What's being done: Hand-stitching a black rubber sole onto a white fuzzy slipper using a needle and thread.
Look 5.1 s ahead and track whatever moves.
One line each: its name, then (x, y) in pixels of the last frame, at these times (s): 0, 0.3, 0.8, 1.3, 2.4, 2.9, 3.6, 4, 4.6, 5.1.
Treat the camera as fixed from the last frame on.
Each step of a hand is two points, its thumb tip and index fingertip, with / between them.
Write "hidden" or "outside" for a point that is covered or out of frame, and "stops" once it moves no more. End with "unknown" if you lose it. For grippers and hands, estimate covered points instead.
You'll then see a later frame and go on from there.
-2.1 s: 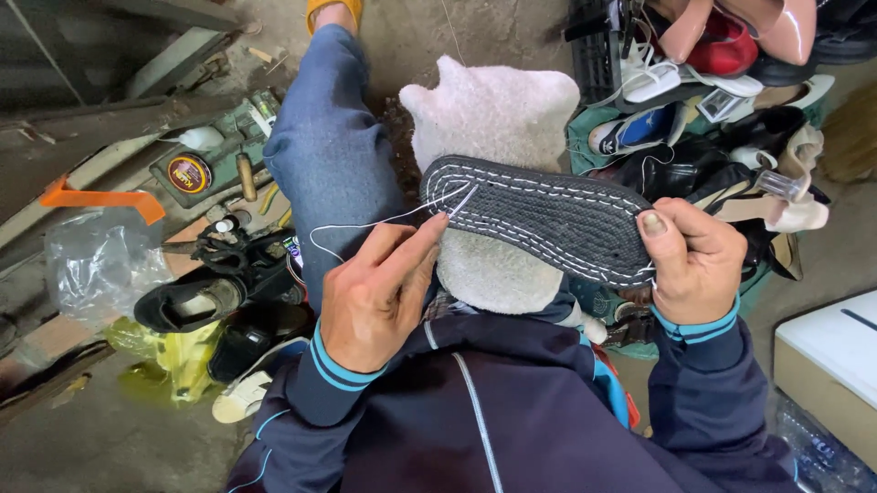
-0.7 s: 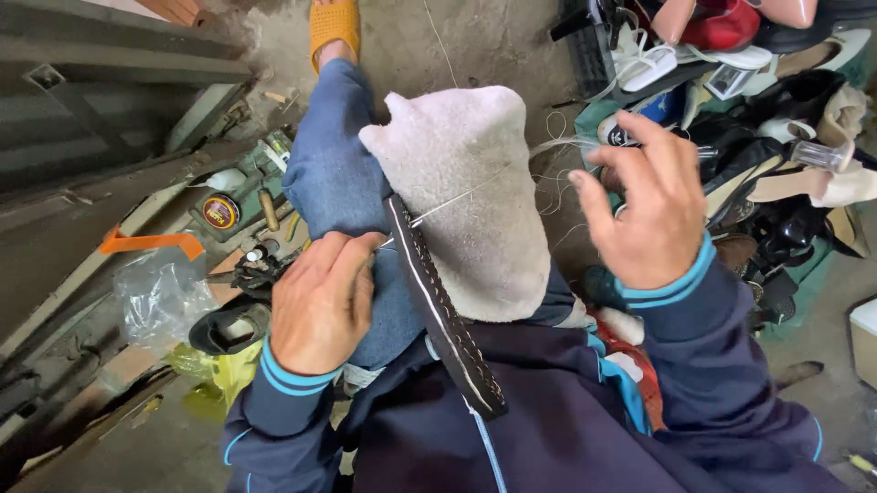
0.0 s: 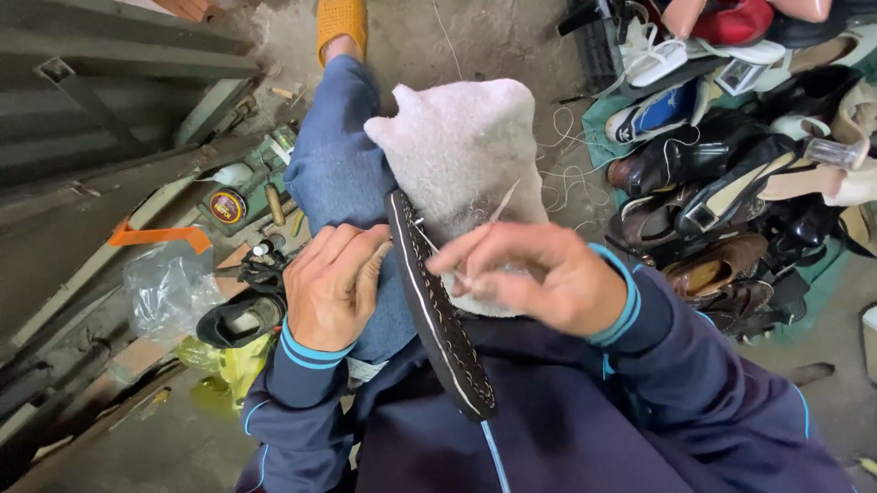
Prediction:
black rubber sole with white stitching: (438, 307) (441, 289) (436, 279) (437, 274) (481, 260) (484, 265) (446, 272) (446, 269) (466, 258) (542, 206)
stitching awl with metal needle: (386, 244) (388, 239) (389, 235) (339, 260) (415, 305) (421, 252) (294, 337) (393, 281) (422, 270) (384, 254)
long white thread: (441, 249) (463, 209) (433, 225) (441, 230) (374, 241) (413, 219) (460, 205) (424, 221) (349, 252) (418, 227)
left hand: (382, 244)/(388, 234) (383, 237)/(387, 237) (385, 238)/(387, 236) (397, 260)/(334, 275) (435, 276)/(440, 270) (409, 235)/(409, 229) (298, 314)/(294, 322) (400, 254)/(373, 212) (410, 243)/(411, 223) (389, 258)/(384, 223)
right hand: (466, 279)/(464, 284) (437, 223)/(417, 212) (449, 235)/(427, 195) (450, 336)/(460, 230) (522, 274)/(509, 239) (522, 266)/(512, 229) (637, 186)/(639, 215) (485, 415)/(468, 272) (496, 375)/(528, 304) (573, 226)/(576, 205)

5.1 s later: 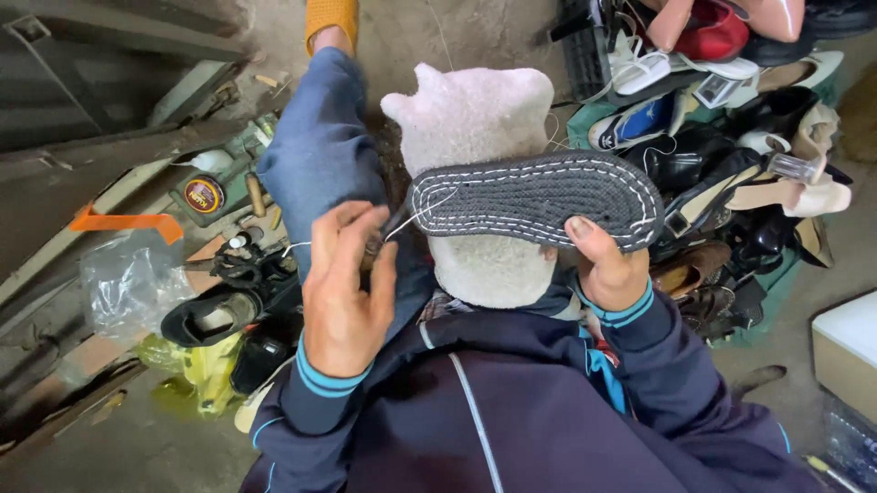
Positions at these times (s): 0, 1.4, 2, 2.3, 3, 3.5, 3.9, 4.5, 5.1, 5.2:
black rubber sole with white stitching: (537, 200) (483, 265) (440, 282) (436, 284) (443, 284) (451, 276) (456, 276) (475, 248) (469, 240) (470, 239)
stitching awl with metal needle: (386, 237) hidden (391, 223) (389, 227) (385, 236) (345, 274) (378, 273) (404, 242) (391, 288) (427, 279)
long white thread: (422, 211) (526, 236) (486, 191) (447, 199) (435, 220) (461, 235) (435, 221) (398, 207) (409, 227) (403, 222)
left hand: (390, 243)/(388, 204) (390, 241)/(421, 208) (368, 246)/(381, 224) (394, 228)/(391, 224) (401, 250)/(375, 235) (366, 266)/(343, 273) (406, 259)/(389, 247) (394, 218)/(392, 222) (406, 262)/(403, 248) (423, 253)/(423, 239)
right hand: (567, 220)/(571, 199) (480, 295)/(491, 233) (568, 177)/(587, 150) (458, 195)/(456, 198) (458, 227)/(433, 189) (513, 267)/(498, 276) (450, 391)/(464, 262) (511, 301)/(514, 299) (498, 283)/(497, 266) (499, 282)/(500, 267)

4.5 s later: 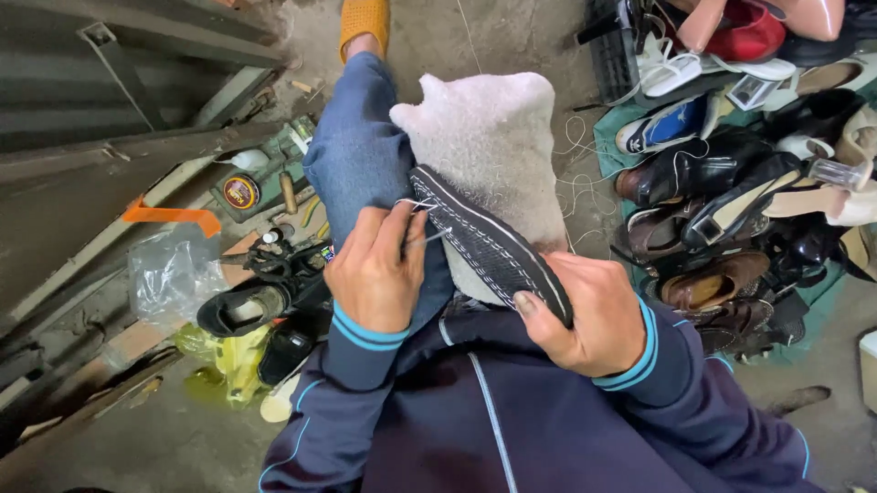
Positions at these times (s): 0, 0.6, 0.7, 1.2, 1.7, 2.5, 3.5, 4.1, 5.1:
black rubber sole with white stitching: (493, 246) (487, 238) (488, 237) (484, 244) (471, 254) (479, 246) (539, 203) (521, 239) (449, 280)
stitching awl with metal needle: (425, 240) (411, 284) (446, 276) (320, 293) (416, 265) (440, 260) (468, 208) (446, 216) (407, 230)
long white thread: (419, 205) (430, 225) (424, 221) (391, 230) (499, 253) (372, 229) (383, 219) (391, 212) (471, 211)
left hand: (416, 216)/(413, 220) (427, 260)/(423, 245) (442, 251)/(443, 237) (321, 295)/(320, 303) (423, 242)/(414, 217) (431, 232)/(433, 219) (444, 245)/(460, 217) (411, 251)/(443, 224) (397, 243)/(409, 223)
right hand: (527, 299)/(531, 298) (514, 280)/(515, 265) (515, 279)/(517, 266) (534, 315)/(558, 284) (576, 341)/(552, 296) (508, 348)/(521, 278) (564, 223)/(581, 188) (537, 275)/(536, 221) (484, 219)/(492, 195)

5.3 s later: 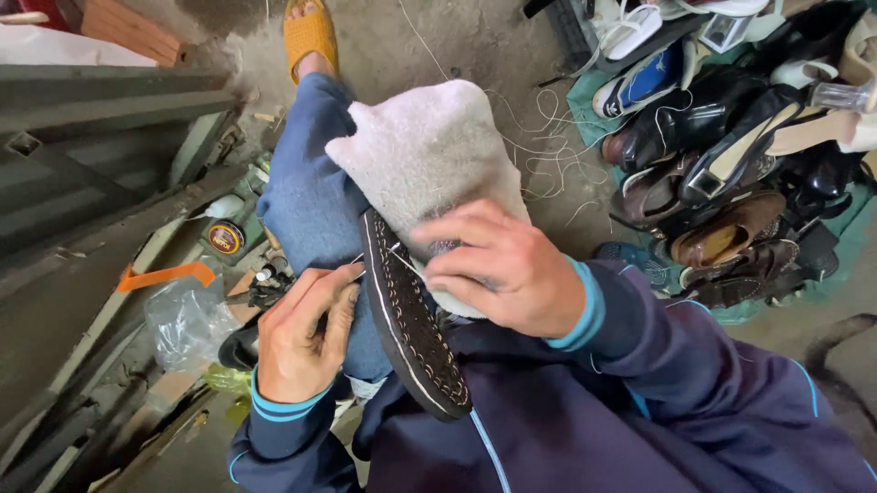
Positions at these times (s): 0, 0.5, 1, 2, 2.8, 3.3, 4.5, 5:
black rubber sole with white stitching: (410, 318) (416, 305) (419, 313) (412, 306) (458, 260) (431, 291) (468, 235) (483, 216)
stitching awl with metal needle: (359, 274) (360, 265) (358, 279) (359, 308) (370, 303) (260, 350) (397, 287) (408, 258)
long white thread: (408, 262) (404, 248) (416, 250) (347, 281) (396, 254) (450, 247) (343, 272) (333, 279)
left hand: (351, 290)/(359, 267) (349, 278)/(363, 260) (372, 290)/(354, 284) (374, 293)/(365, 318) (397, 286)/(401, 287) (283, 326)/(269, 310) (411, 268)/(415, 249) (398, 302)/(393, 263)
right hand: (433, 273)/(433, 274) (419, 256)/(386, 225) (440, 252)/(413, 223) (427, 364)/(417, 270) (493, 294)/(490, 271) (597, 264)/(568, 257) (493, 252)/(514, 244) (546, 225)/(539, 213)

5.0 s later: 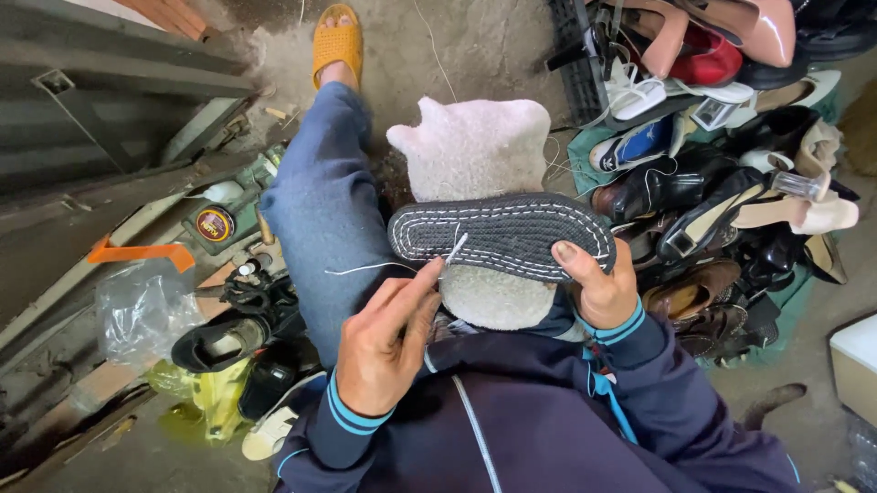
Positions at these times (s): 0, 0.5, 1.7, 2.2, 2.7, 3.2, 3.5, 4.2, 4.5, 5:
black rubber sole with white stitching: (502, 236) (505, 237) (474, 318) (466, 352) (464, 356) (459, 325) (445, 305) (430, 248) (424, 258) (429, 262)
stitching awl with metal needle: (449, 257) (454, 244) (419, 269) (432, 335) (431, 339) (432, 320) (410, 284) (391, 254) (303, 301) (340, 285)
long white thread: (373, 267) (368, 264) (331, 290) (489, 302) (502, 372) (465, 301) (447, 272) (439, 232) (371, 251) (458, 273)
left hand: (431, 300)/(436, 259) (433, 286)/(441, 247) (413, 283)/(422, 263) (423, 347)/(436, 324) (426, 351)/(431, 332) (429, 330)/(435, 310) (405, 292)/(409, 277) (423, 258)/(370, 272) (348, 284)/(298, 311) (368, 265)/(359, 288)
right hand: (559, 254)/(558, 240) (563, 256)/(561, 248) (481, 415)/(482, 300) (528, 331)/(514, 272) (549, 376)/(527, 377) (471, 308)/(458, 284) (466, 292)/(444, 257) (455, 252)/(432, 210) (454, 264)/(441, 226) (529, 399)/(540, 373)

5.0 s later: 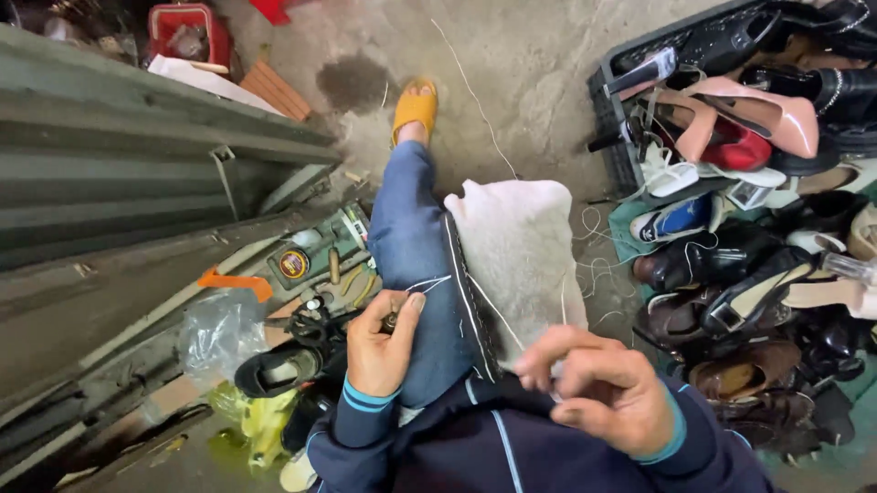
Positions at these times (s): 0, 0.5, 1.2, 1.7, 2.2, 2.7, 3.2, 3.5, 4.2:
black rubber sole with white stitching: (470, 299) (480, 287) (521, 306) (515, 303) (504, 298) (480, 315) (481, 314) (490, 311) (513, 295)
stitching awl with metal needle: (395, 315) (441, 344) (467, 301) (453, 295) (422, 363) (394, 339) (431, 337) (440, 334) (452, 321)
long white thread: (493, 310) (455, 295) (486, 282) (481, 282) (462, 309) (461, 286) (474, 280) (527, 310) (415, 297)
left hand: (419, 300)/(410, 319) (462, 317)/(448, 342) (475, 290)/(477, 286) (476, 281)/(474, 277) (443, 370)/(447, 376) (417, 323)/(401, 283) (449, 321)/(457, 297) (457, 317)/(463, 292) (465, 307)/(473, 284)
right hand: (545, 414)/(558, 397) (493, 333)/(493, 284) (552, 332)/(564, 337) (544, 326)/(558, 329) (531, 308)/(546, 312) (632, 241)/(639, 224) (511, 275)/(506, 279) (605, 342)/(583, 334) (560, 332)/(560, 341)

